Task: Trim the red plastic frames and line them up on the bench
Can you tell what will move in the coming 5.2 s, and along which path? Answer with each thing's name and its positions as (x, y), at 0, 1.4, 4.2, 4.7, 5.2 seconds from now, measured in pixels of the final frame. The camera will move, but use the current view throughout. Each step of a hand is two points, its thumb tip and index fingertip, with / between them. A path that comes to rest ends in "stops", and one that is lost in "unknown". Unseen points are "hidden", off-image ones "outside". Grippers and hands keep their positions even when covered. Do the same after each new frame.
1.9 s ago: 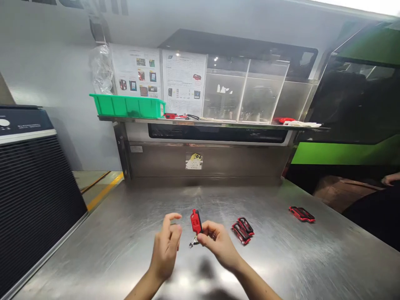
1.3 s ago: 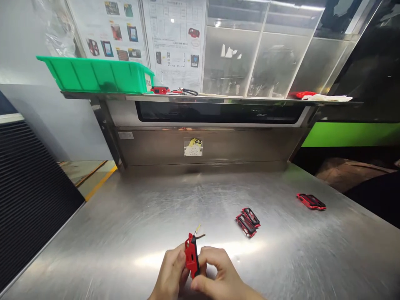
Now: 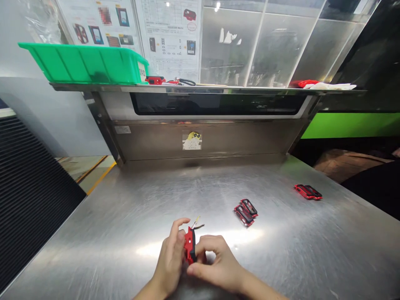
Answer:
left hand: (183, 232)/(190, 225) (196, 238)/(196, 275) unknown
right hand: (185, 273)/(193, 270) (197, 241)/(199, 255) unknown

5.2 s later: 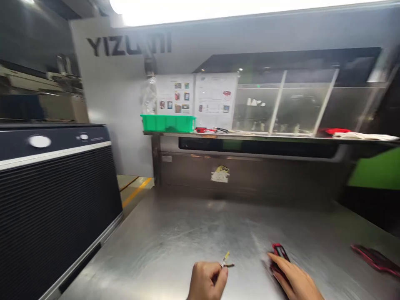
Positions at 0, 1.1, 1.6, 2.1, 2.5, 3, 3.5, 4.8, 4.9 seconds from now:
red and black plastic frame: (275, 267) (231, 269) (227, 262) (228, 268) (232, 266) (233, 274) (236, 279) (233, 255) (233, 254)
left hand: (224, 269)/(214, 287) (228, 257)/(228, 288) (223, 253)/(226, 284) (222, 256)/(223, 288) (227, 265)/(232, 262) (229, 267)/(229, 298) (237, 271)/outside (222, 251)/(218, 284) (226, 258)/(223, 274)
right hand: (275, 272)/(265, 259) (242, 247)/(239, 262) (230, 287)/(225, 277) (223, 293)/outside (233, 271)/(233, 296) (235, 260)/(239, 295) (235, 253)/(239, 292) (230, 264)/(229, 272) (231, 262)/(229, 269)

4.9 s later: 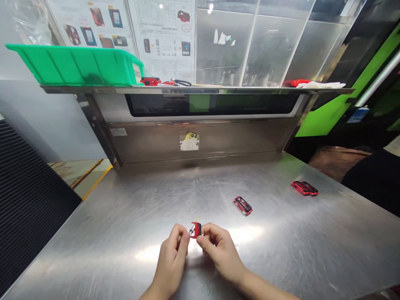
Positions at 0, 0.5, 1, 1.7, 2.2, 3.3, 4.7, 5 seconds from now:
red and black plastic frame: (196, 230) (189, 235) (190, 237) (188, 233) (192, 235) (182, 241) (180, 238) (184, 239)
yellow and black handled cutters: (199, 222) (199, 222) (199, 222) (199, 222) (199, 222) (199, 222) (199, 221) (194, 238)
left hand: (190, 233)/(189, 245) (181, 221)/(187, 240) (184, 220)/(188, 238) (182, 219)/(187, 236) (186, 224)/(192, 243) (183, 224)/(186, 248) (179, 221)/(189, 234) (182, 221)/(190, 246)
right hand: (195, 237)/(195, 240) (208, 222)/(207, 235) (209, 216)/(222, 241) (195, 229)/(192, 247) (195, 233)/(200, 243) (204, 222)/(208, 243) (200, 229)/(199, 219) (193, 249)/(191, 240)

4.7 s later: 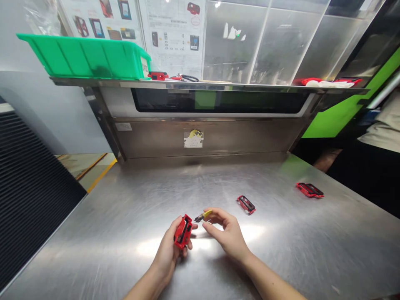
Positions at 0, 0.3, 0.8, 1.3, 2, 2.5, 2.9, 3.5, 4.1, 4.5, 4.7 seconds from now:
red and black plastic frame: (183, 232) (187, 234) (189, 234) (189, 235) (187, 234) (185, 235) (186, 236) (187, 237) (185, 236) (187, 239) (187, 240)
yellow and black handled cutters: (203, 217) (199, 233) (199, 235) (197, 236) (210, 216) stops
left hand: (183, 216)/(192, 229) (185, 216)/(193, 241) (189, 217)/(193, 239) (191, 217)/(192, 242) (184, 216)/(188, 238) (189, 220)/(192, 242) (189, 220)/(192, 241) (189, 221)/(193, 245) (190, 225)/(191, 249) (192, 224)/(192, 253) (192, 225)/(192, 254)
right hand: (203, 224)/(203, 215) (197, 244)/(194, 234) (194, 246)/(191, 242) (193, 244)/(190, 245) (207, 219)/(206, 217) (206, 221)/(203, 209) (210, 214)/(204, 218) (211, 213)/(226, 232) (212, 213)/(224, 232) stops

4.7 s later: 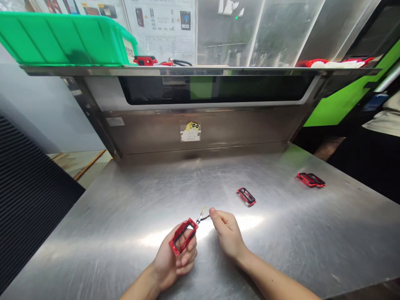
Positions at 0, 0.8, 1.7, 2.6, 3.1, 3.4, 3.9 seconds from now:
red and black plastic frame: (184, 237) (185, 237) (197, 229) (193, 229) (194, 228) (195, 225) (192, 224)
left hand: (188, 222)/(189, 251) (189, 221)/(190, 249) (189, 234)/(191, 223) (171, 225)/(183, 226) (175, 225)/(187, 221) (182, 226)/(191, 231) (184, 221)/(187, 237)
right hand: (211, 208)/(222, 227) (211, 209)/(222, 227) (211, 241)/(199, 228) (204, 239)/(193, 229) (207, 238)/(196, 228) (204, 222)/(196, 227) (199, 215)/(196, 230)

